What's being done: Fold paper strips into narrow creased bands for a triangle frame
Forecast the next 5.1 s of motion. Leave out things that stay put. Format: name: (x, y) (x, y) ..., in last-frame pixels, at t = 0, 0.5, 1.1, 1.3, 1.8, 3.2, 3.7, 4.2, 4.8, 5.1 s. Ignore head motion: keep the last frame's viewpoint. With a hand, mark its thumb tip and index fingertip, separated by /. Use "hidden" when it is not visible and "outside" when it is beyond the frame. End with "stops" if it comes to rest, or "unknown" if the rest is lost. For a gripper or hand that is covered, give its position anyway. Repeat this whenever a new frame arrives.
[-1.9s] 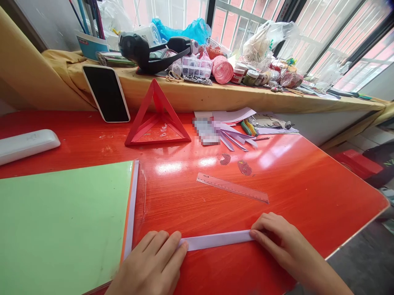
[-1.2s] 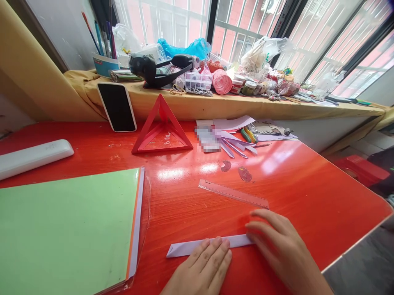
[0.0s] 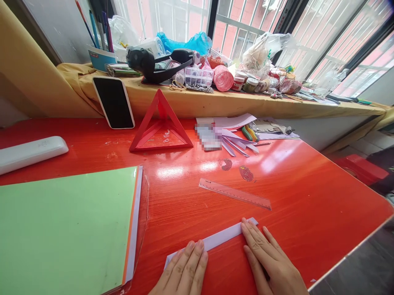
folded lavender paper strip: (212, 242) (212, 237) (209, 233) (219, 239) (205, 228) (213, 245) (216, 246) (219, 246) (217, 243) (217, 242)
clear plastic ruler: (235, 194) (235, 194) (235, 194) (235, 194) (235, 194) (233, 228) (239, 224) (256, 224) (248, 203) (241, 189)
right hand: (250, 248)/(243, 222) (255, 237)/(249, 214) (259, 235)/(256, 241) (264, 239)/(251, 228) (245, 250)/(226, 239) (229, 217)/(219, 181) (230, 202)/(223, 181) (228, 227)/(211, 222) (218, 201)/(208, 198) (212, 187)/(205, 185)

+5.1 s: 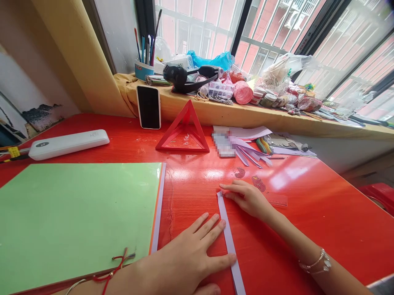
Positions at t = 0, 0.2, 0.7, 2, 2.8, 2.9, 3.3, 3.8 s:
folded lavender paper strip: (229, 241) (229, 240) (229, 238) (234, 251) (226, 233) stops
clear plastic ruler: (254, 197) (253, 197) (256, 189) (282, 269) (271, 248) (276, 254) (284, 267) (291, 252)
left hand: (224, 294)/(241, 259) (224, 294)/(240, 258) outside/(238, 256) (225, 291)/(226, 229) (227, 283)/(233, 235) (225, 283)/(233, 236) (221, 283)/(233, 236) (223, 272)/(233, 238)
right hand: (226, 191)/(218, 188) (225, 189)/(218, 185) (232, 182)/(225, 177) (264, 293)/(250, 286) (260, 266)/(246, 266) (266, 275)/(250, 274) outside/(256, 286) (283, 273)/(263, 266)

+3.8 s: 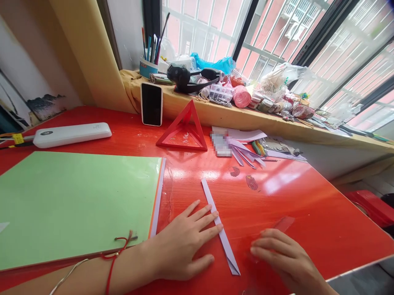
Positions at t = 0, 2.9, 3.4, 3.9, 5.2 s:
bundle of lavender paper strips: hidden (244, 61) (238, 71) (251, 50) (267, 86)
left hand: (215, 256)/(225, 228) (210, 147)/(203, 137) (211, 147)/(203, 143) (197, 129)/(200, 141) (158, 131)/(158, 134)
right hand: (267, 257)/(250, 252) (189, 161)/(185, 154) (186, 172)/(178, 161) (194, 158)/(188, 161) (192, 145)/(193, 141)

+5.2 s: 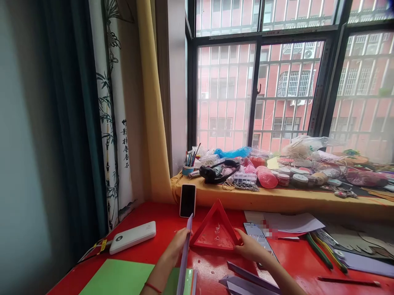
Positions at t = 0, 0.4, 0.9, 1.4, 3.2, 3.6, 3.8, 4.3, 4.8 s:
red paper pyramid frame: (217, 230) (218, 241) (228, 250) (238, 261) (229, 250) stops
folded lavender paper band: (185, 256) (182, 258) (186, 265) (190, 273) (215, 229) (217, 233) (218, 236) (219, 233) (219, 232)
folded lavender paper band: hidden hidden hidden hidden (255, 279) (244, 270) (240, 264) (256, 212) (246, 218)
left hand: (195, 226)/(195, 228) (196, 232)/(196, 236) unknown
right hand: (229, 243)/(229, 235) (239, 260)/(229, 239) (260, 281)/(246, 246) outside/(259, 258) (291, 294)/(282, 291) (278, 289)/(262, 289) (270, 271)/(258, 278) (249, 218)/(246, 213) (240, 221)/(237, 219)

